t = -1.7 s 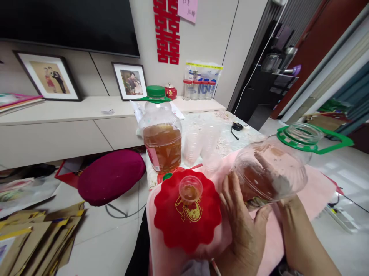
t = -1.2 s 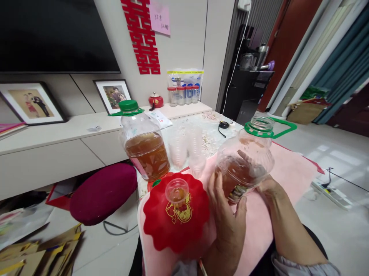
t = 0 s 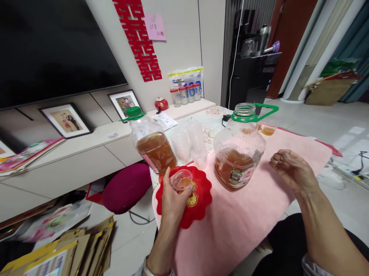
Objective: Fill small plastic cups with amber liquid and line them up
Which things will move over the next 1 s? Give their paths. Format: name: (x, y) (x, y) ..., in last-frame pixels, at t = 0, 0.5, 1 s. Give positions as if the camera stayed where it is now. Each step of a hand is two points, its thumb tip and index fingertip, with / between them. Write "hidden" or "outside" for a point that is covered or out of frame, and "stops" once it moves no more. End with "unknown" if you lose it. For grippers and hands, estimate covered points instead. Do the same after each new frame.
small clear plastic cup: (182, 182) (213, 198) (235, 214)
left hand: (191, 183)/(168, 168) (227, 209)/(202, 175) (249, 226)/(226, 189)
right hand: (281, 155)/(279, 154) (270, 191)/(266, 195) (256, 203)/(255, 207)

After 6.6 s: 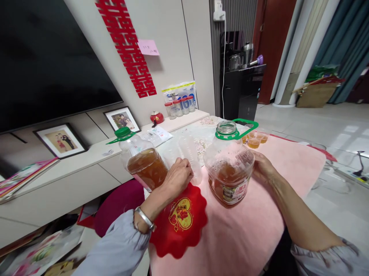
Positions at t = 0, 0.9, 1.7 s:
small clear plastic cup: (194, 172) (188, 167) (177, 198)
left hand: (191, 175)/(190, 178) (186, 167)/(186, 169) (175, 204)/(176, 205)

